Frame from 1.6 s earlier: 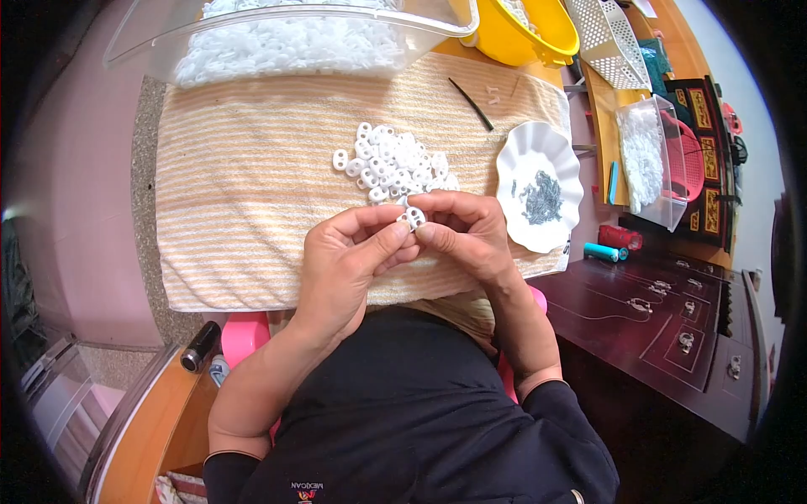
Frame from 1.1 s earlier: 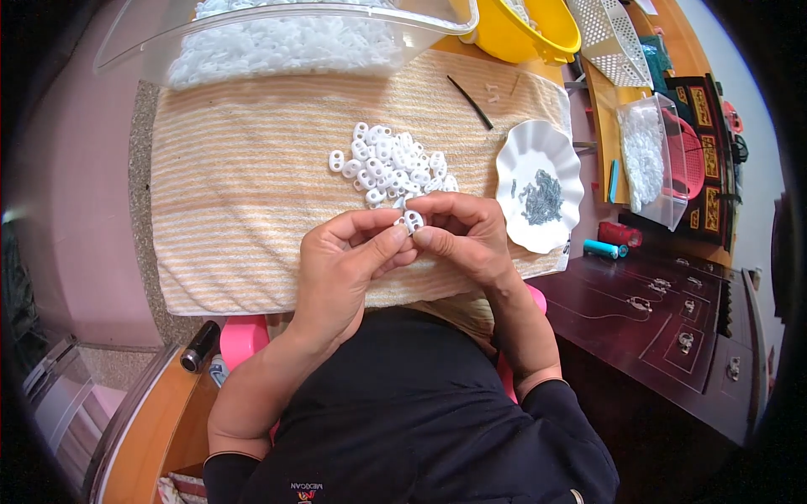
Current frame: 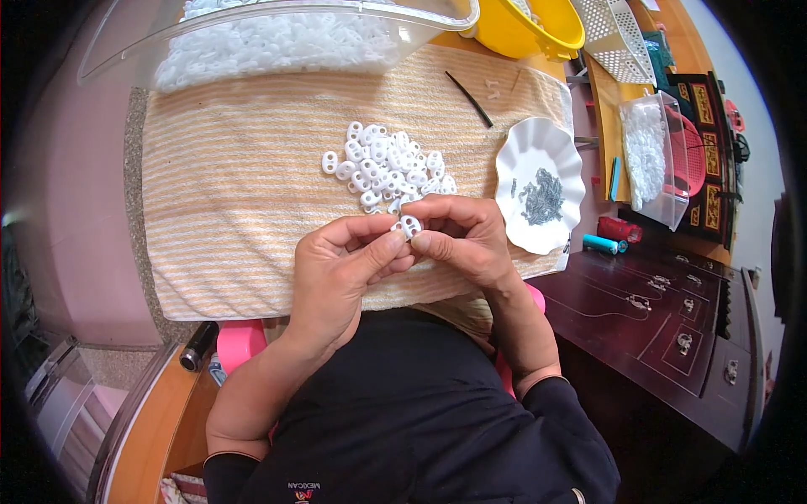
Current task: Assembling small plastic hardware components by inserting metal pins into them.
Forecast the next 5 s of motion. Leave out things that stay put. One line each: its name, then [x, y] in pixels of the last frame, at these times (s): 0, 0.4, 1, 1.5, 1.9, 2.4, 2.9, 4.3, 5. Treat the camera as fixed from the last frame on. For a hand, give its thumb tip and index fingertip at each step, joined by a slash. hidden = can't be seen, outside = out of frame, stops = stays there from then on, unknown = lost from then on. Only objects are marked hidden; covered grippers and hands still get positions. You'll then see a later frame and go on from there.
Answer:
white two-hole plastic cord lock housing: [410, 227] [411, 231] [411, 227] [410, 228] [410, 230] [411, 237] [411, 236] [412, 245] [424, 252]
left hand: [395, 236]/[395, 221] [397, 238]/[400, 226] [393, 236]/[397, 221] [392, 241]/[397, 222] [389, 240]/[395, 221] [391, 244]/[396, 231] [399, 235]/[398, 223] [407, 249]/[398, 246] [417, 259]/[406, 255]
right hand: [419, 238]/[403, 211] [419, 244]/[404, 214] [420, 241]/[404, 209] [419, 242]/[403, 207] [421, 246]/[404, 213] [421, 252]/[406, 219] [419, 250]/[405, 220] [418, 260]/[403, 228] [427, 269]/[412, 240]

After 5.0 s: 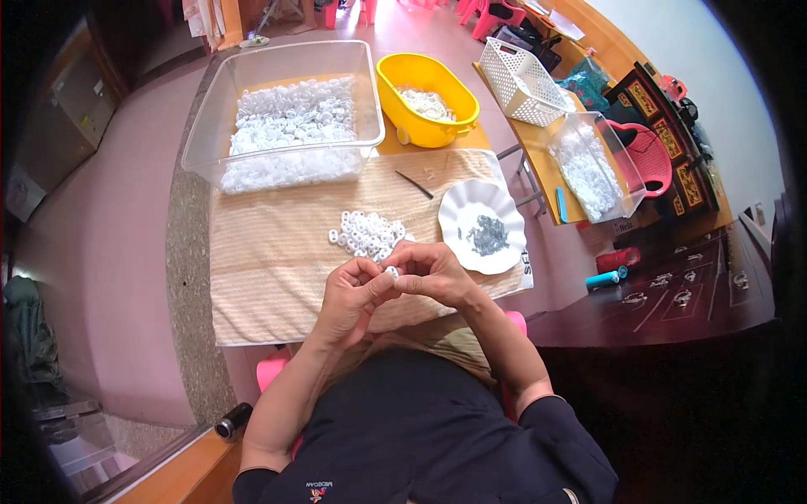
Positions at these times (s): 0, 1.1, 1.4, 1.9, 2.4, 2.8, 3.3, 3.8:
white two-hole plastic cord lock housing: [392, 272] [450, 222] [446, 233] [470, 186] hidden hidden hidden hidden
left hand: [387, 275]/[381, 275] [384, 267]/[381, 271] [385, 269]/[380, 271] [383, 268]/[379, 270] [379, 264]/[375, 266] [371, 257]/[367, 260] [360, 252]/[357, 254] [356, 249]/[351, 251]
right hand: [397, 284]/[384, 268] [443, 232]/[445, 213] [439, 241]/[440, 227] [462, 189]/[469, 171] [459, 112]/[464, 99] [442, 187]/[442, 176] [420, 249]/[419, 239] [417, 267]/[413, 260]

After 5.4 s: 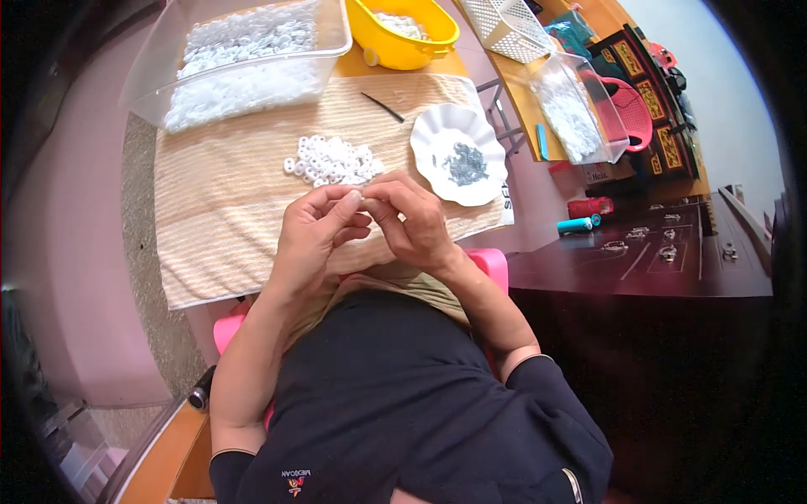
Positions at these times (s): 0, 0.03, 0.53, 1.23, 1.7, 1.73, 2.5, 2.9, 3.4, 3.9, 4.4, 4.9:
small white plastic plunger: [359, 194] [362, 193] [368, 205] [367, 205] [367, 206] [367, 206] [368, 206] [368, 207] [369, 207] [370, 207] [372, 207] [380, 213]
left hand: [355, 196]/[363, 194] [356, 196]/[363, 195] [363, 206]/[365, 200] [368, 208]/[366, 205] unknown
right hand: [371, 203]/[369, 193] [372, 203]/[370, 193] [379, 209]/[371, 204] [462, 172]/[459, 165] stops

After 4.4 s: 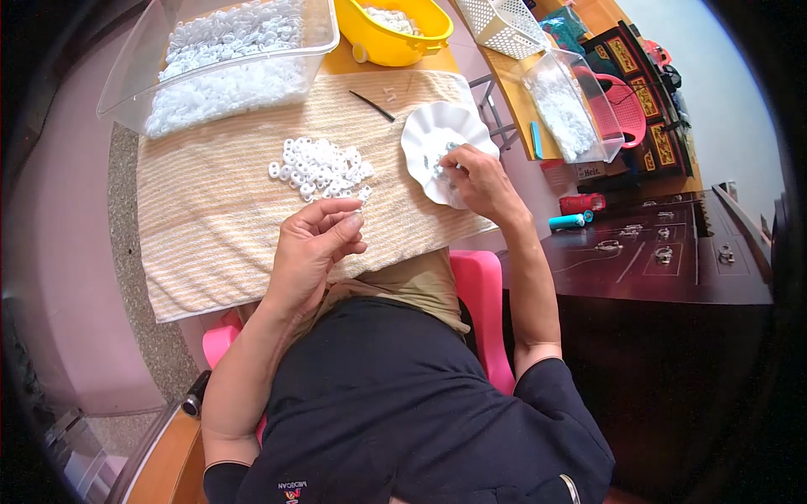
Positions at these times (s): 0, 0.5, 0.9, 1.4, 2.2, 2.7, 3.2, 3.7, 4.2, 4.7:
small white plastic plunger: [358, 214] [367, 220] [385, 232] [382, 231] hidden hidden hidden hidden hidden hidden
tiny metal spring pin: hidden [445, 167] [396, 218] [385, 229] [378, 226] [375, 224] [375, 225] [376, 225] [375, 228] hidden
left hand: [356, 219]/[359, 205] [364, 222]/[368, 214] [380, 231]/[385, 231] [375, 231]/[383, 236] [375, 231]/[370, 234] [371, 228]/[369, 231] [369, 228]/[368, 231] [370, 231]/[365, 229] [369, 225]/[370, 233] [364, 224]/[366, 231]
right hand: [454, 171]/[449, 164] [449, 174]/[451, 170] [402, 220]/[403, 217] [389, 234]/[389, 230] [383, 226]/[379, 228] [381, 227]/[378, 224] [380, 229]/[376, 223] [385, 229]/[385, 217] [382, 232]/[392, 215] [392, 225]/[398, 212]

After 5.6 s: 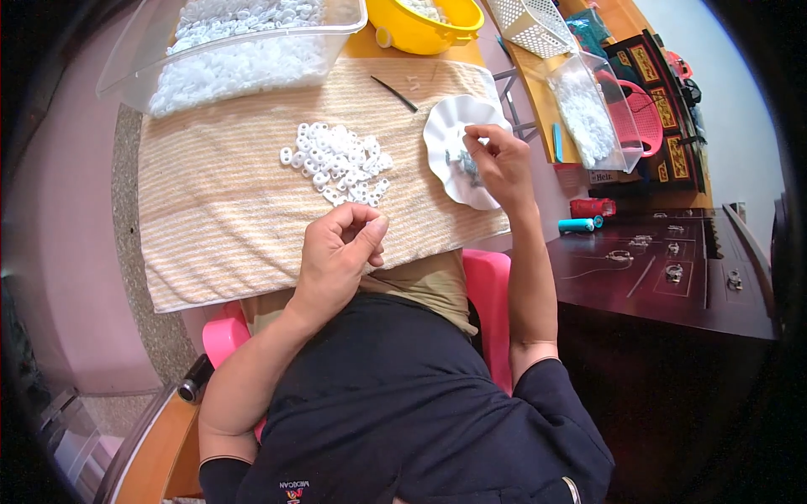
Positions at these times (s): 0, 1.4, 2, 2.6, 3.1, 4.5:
left hand: [384, 221]/[385, 227] [373, 220]/[378, 208] stops
right hand: [470, 142]/[470, 132] [398, 216]/[394, 210] [393, 221]/[388, 214] [393, 220]/[389, 214] [394, 217]/[390, 213] [391, 221]/[391, 231]

